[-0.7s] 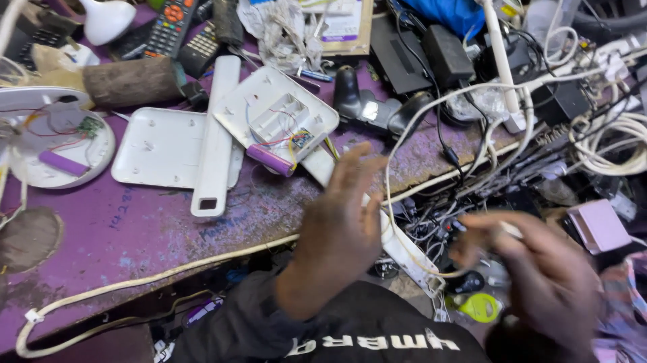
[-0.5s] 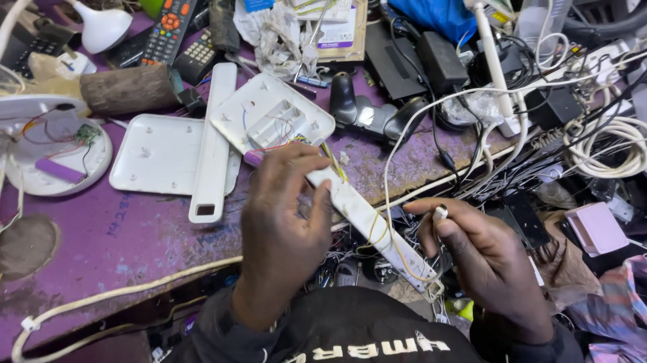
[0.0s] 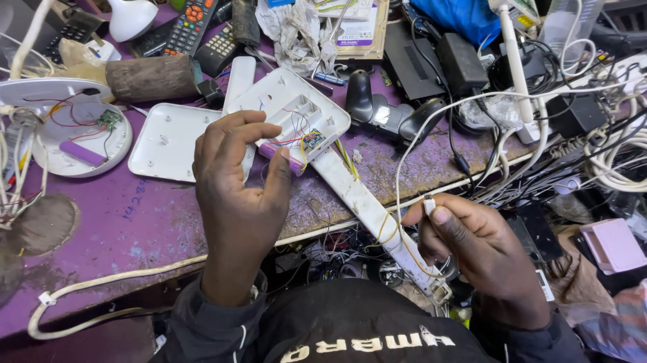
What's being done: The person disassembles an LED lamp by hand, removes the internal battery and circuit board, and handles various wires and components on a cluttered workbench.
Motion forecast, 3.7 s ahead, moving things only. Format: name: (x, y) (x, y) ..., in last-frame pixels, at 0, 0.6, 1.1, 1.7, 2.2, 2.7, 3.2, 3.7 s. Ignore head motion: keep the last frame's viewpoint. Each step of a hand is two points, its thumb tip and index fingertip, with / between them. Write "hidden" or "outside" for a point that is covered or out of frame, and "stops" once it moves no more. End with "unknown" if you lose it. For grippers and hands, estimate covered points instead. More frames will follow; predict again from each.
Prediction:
opened white LED lamp with square base and long arm: (294, 117) (313, 123) (302, 124) (300, 126) (301, 129) (302, 130) (312, 137) (340, 165)
thin white USB charging cable: (403, 159) (436, 129) (439, 124) (436, 125) (435, 129) (434, 135) (436, 139) (448, 168)
left hand: (282, 151)/(278, 132) (311, 148)/(309, 104) (279, 126)/(289, 104) (277, 128)/(283, 98) (283, 134)/(285, 112) (286, 141)/(279, 106) (296, 153)/(287, 103) (334, 188)/(326, 134)
right hand: (436, 211)/(405, 224) (346, 149)/(357, 182) (343, 148)/(354, 182) (341, 146)/(354, 181) (341, 149)/(351, 182) (335, 155)/(344, 190) (349, 170)/(350, 203) (386, 232)/(382, 242)

